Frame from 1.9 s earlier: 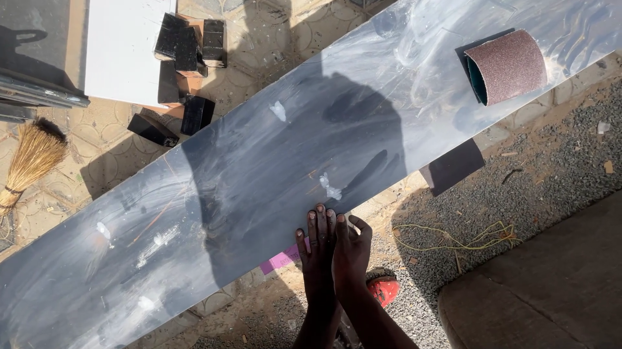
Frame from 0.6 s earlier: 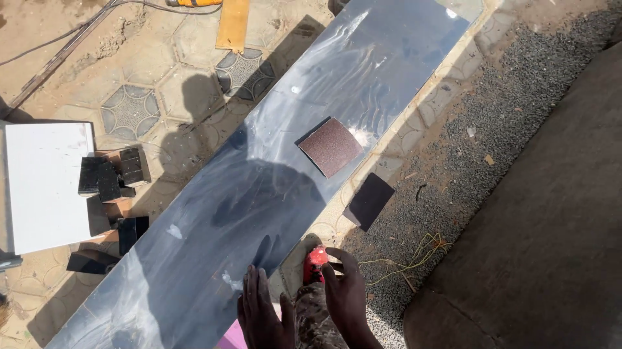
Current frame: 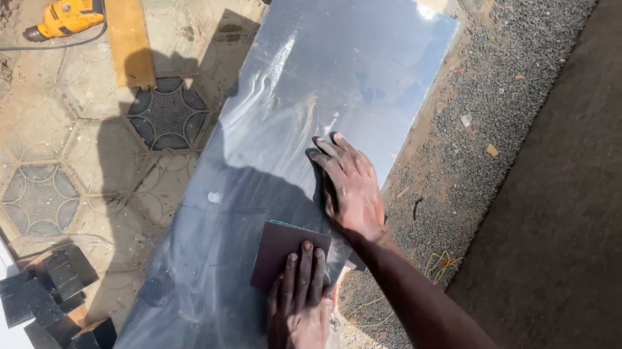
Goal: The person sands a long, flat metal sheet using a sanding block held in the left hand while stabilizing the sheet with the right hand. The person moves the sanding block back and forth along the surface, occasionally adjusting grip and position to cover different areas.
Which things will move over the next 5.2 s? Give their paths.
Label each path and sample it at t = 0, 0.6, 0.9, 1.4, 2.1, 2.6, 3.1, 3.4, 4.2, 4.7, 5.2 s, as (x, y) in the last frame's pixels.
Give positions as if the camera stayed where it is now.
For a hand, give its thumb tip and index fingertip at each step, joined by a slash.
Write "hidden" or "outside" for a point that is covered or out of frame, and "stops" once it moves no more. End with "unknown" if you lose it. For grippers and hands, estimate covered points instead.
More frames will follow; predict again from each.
folded reddish-brown sandpaper: (290, 260) (295, 242) (296, 257) (299, 236) (305, 235) (303, 252) (301, 267) (304, 273) (297, 257) (299, 230) (298, 267)
left hand: (334, 277)/(320, 248) (332, 254)/(321, 217) (336, 264)/(326, 231) (339, 253)/(329, 215) (341, 252)/(328, 216) (352, 269)/(330, 226) (361, 286)/(331, 241) (361, 298)/(330, 247) (353, 285)/(326, 232) (357, 266)/(330, 213) (349, 290)/(329, 242)
right hand: (332, 184)/(316, 150) (322, 157)/(311, 137) (322, 159)/(311, 139) (321, 157)/(311, 136) (318, 158)/(311, 135) (320, 161)/(312, 137) (319, 162)/(313, 137) (319, 162)/(312, 136) (326, 159)/(319, 138) (326, 161)/(318, 139) (330, 164)/(325, 138)

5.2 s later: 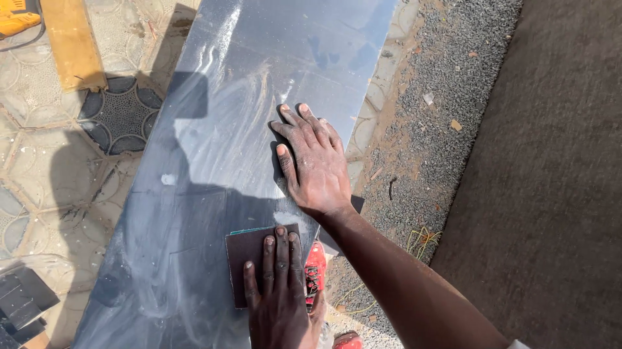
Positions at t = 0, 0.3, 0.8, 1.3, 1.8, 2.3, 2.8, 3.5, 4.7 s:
folded reddish-brown sandpaper: (264, 267) (260, 248) (266, 271) (264, 248) (252, 238) (265, 272) (274, 232) (269, 246) (266, 230)
left hand: (322, 283)/(292, 233) (320, 271)/(291, 226) (321, 289)/(289, 243) (326, 272)/(290, 223) (327, 263)/(281, 210) (336, 289)/(294, 239) (337, 260)/(301, 211) (328, 269)/(295, 219) (337, 258)/(298, 209)
right hand: (279, 150)/(272, 125) (267, 177)/(274, 131) (282, 203)/(285, 157) (306, 208)/(284, 174) (300, 210)/(280, 177) (315, 189)/(297, 158) (309, 192)/(292, 162) (294, 201)/(276, 172) (307, 190)/(283, 179)

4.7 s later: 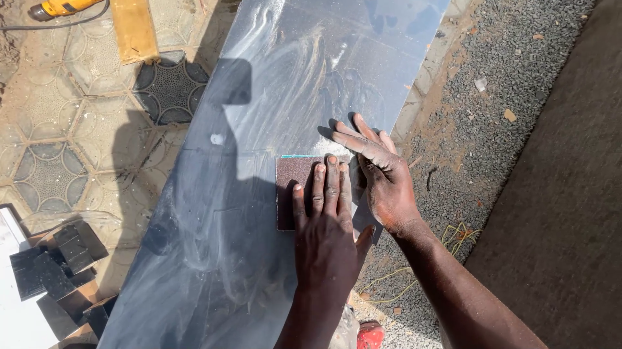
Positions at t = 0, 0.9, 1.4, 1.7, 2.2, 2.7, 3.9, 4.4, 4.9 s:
folded reddish-brown sandpaper: (310, 193) (230, 243) (193, 247) (187, 243) (191, 242) (222, 226) outside outside outside
left hand: (379, 229)/(344, 174) (277, 250)/(259, 223) (233, 244)/(209, 224) (227, 240)/(200, 222) (231, 238)/(207, 218) (271, 232)/(250, 207) outside outside outside
right hand: (358, 152)/(334, 139) (349, 216)/(347, 174) (379, 55)/(418, 9) (291, 281)/(270, 268) (329, 122)/(368, 70) (330, 130)/(354, 75) outside outside outside

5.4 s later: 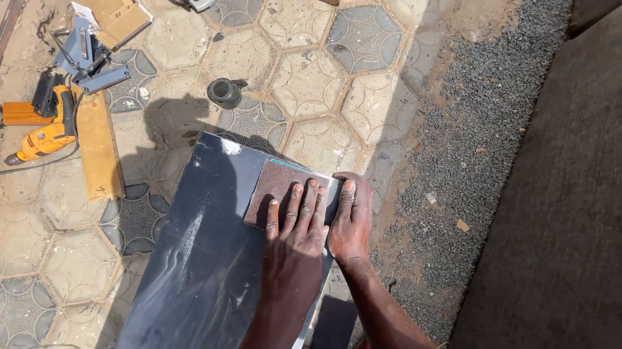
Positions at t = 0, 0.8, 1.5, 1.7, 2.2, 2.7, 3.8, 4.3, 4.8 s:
folded reddish-brown sandpaper: (285, 198) (298, 181) (297, 196) (292, 195) (298, 191) (296, 190) (289, 197) (205, 207) (202, 199)
left hand: (326, 227)/(325, 192) (325, 223)/(331, 187) (322, 225)/(328, 185) (317, 221)/(323, 182) (320, 220)/(328, 184) (318, 220)/(325, 190) (322, 213)/(320, 185) (243, 208)/(213, 185) (240, 207)/(214, 183)
right hand: (353, 186)/(336, 179) (350, 184)/(336, 179) (352, 192)/(339, 188) (350, 187)/(335, 182) (345, 196)/(337, 189) (350, 189)/(335, 185) (355, 186)/(337, 182) (290, 228)/(299, 181) (275, 282)/(271, 224)

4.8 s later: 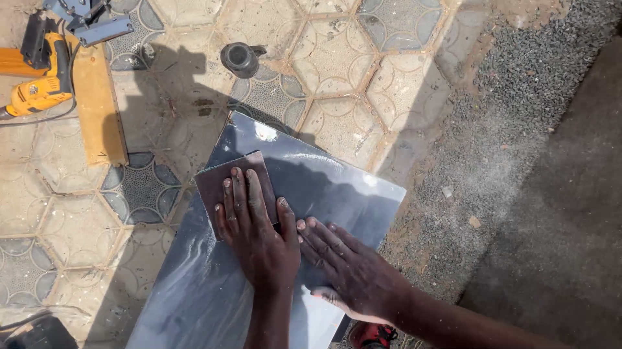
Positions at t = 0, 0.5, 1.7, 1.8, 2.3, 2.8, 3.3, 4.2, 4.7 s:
folded reddish-brown sandpaper: (237, 195) (237, 204) (226, 133) (224, 130) (221, 120) (221, 167) (228, 150) (236, 167) (230, 145)
left hand: (277, 206)/(251, 178) (277, 205)/(251, 178) (254, 104)/(249, 108) (253, 84)/(246, 86) (245, 82)/(242, 84) (261, 186)/(256, 149) (262, 177)/(258, 135) (260, 205)/(266, 143) (275, 170)/(265, 129)
right hand: (310, 287)/(310, 226) (310, 247)/(326, 190) (287, 123)/(296, 110) (292, 122)/(300, 114) (277, 131)/(289, 128) (283, 125)/(290, 115) (289, 131)/(288, 124) (278, 119)/(288, 109) (283, 125)/(284, 115)

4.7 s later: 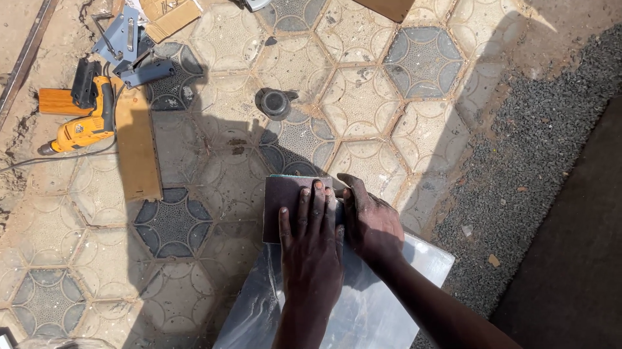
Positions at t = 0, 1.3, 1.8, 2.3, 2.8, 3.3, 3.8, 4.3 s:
folded reddish-brown sandpaper: (297, 210) (289, 199) (288, 223) (294, 202) (290, 228) (297, 207) (289, 227) (294, 210)
left hand: (337, 234)/(330, 197) (326, 231)/(319, 193) (333, 247)/(323, 207) (335, 232)/(327, 196) (331, 251)/(325, 212) (327, 243)/(330, 203) (329, 248)/(322, 210) (333, 237)/(328, 202)
right hand: (345, 193)/(341, 178) (342, 199)/(341, 187) (347, 201)/(343, 185) (337, 205)/(340, 185) (340, 207)/(341, 184) (344, 205)/(342, 182) (347, 201)/(343, 185) (343, 206)/(341, 184)

